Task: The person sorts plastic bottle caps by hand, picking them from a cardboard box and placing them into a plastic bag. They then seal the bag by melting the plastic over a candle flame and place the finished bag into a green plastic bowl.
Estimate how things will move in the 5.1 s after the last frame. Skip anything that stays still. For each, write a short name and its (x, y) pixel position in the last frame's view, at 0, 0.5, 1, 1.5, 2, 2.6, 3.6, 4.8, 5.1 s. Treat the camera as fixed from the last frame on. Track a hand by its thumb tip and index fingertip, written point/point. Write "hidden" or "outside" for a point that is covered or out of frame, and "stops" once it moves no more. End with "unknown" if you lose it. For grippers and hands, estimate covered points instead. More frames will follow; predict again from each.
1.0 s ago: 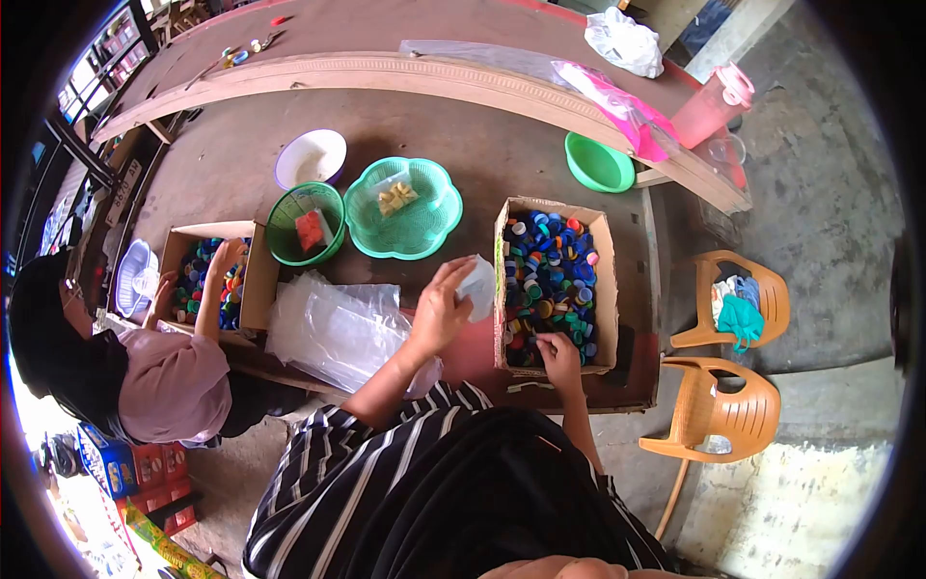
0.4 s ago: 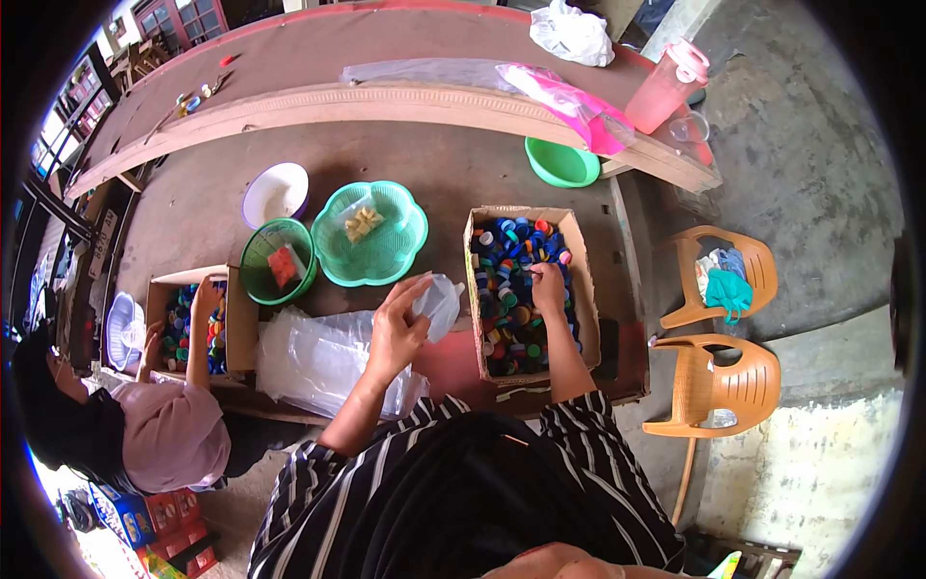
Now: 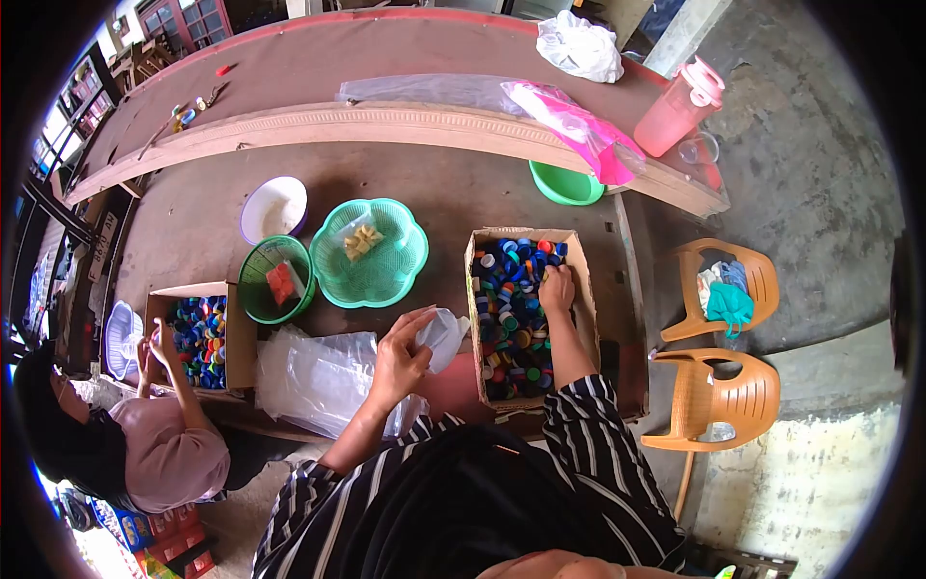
small clear plastic bag: (443, 337) (453, 342) (505, 370) (501, 360) (494, 344) (494, 320) (509, 366) stops
yellow bottle cap: hidden (527, 292) (512, 328) (491, 372) (483, 355) hidden (500, 370) (494, 373) (495, 378)
left hand: (421, 350)/(434, 314) (434, 354)/(446, 317) (487, 381)/(500, 344) (482, 383)/(484, 342) (478, 367)/(480, 328) (477, 340)/(480, 305) (492, 388)/(495, 350) stops
right hand: (545, 280)/(548, 267) (522, 302)/(535, 281) (521, 373)/(509, 348) (549, 314)/(555, 279) (540, 329)/(533, 316) (531, 354)/(536, 345) (536, 371)/(526, 367) (554, 378)/(548, 375) (549, 363)/(544, 360)

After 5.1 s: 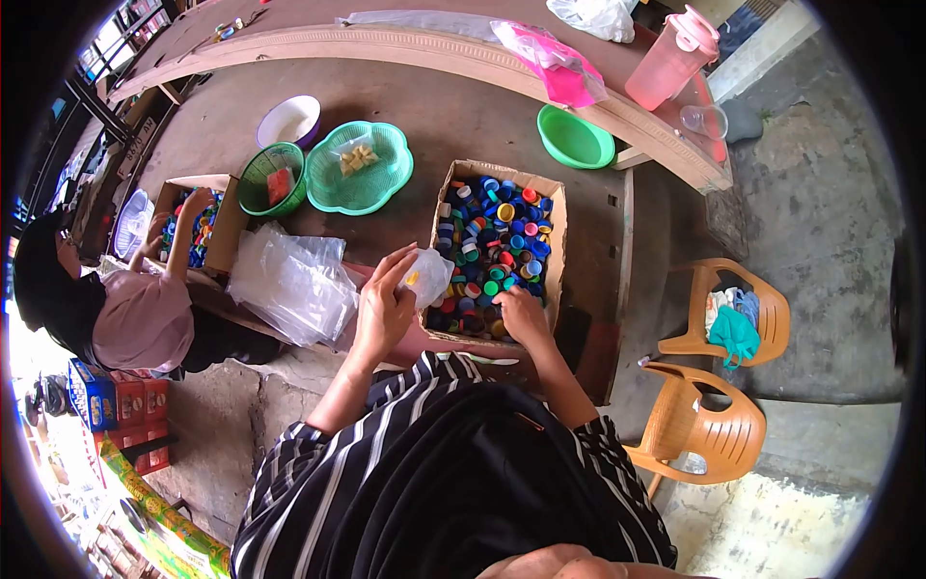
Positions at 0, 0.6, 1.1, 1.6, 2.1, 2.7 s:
small clear plastic bag: (427, 276) (432, 281) (437, 256) (406, 232) (403, 224) (399, 219)
left hand: (401, 292)/(416, 256) (409, 295)/(424, 259) (409, 271)/(425, 234) (379, 248)/(391, 207) (381, 244)/(391, 203) (377, 239)/(385, 201)
right hand: (502, 306)/(498, 303) (494, 303)/(495, 299) (498, 255)/(495, 243) (456, 309)/(459, 286) (451, 263)/(454, 220) (462, 280)/(453, 246)

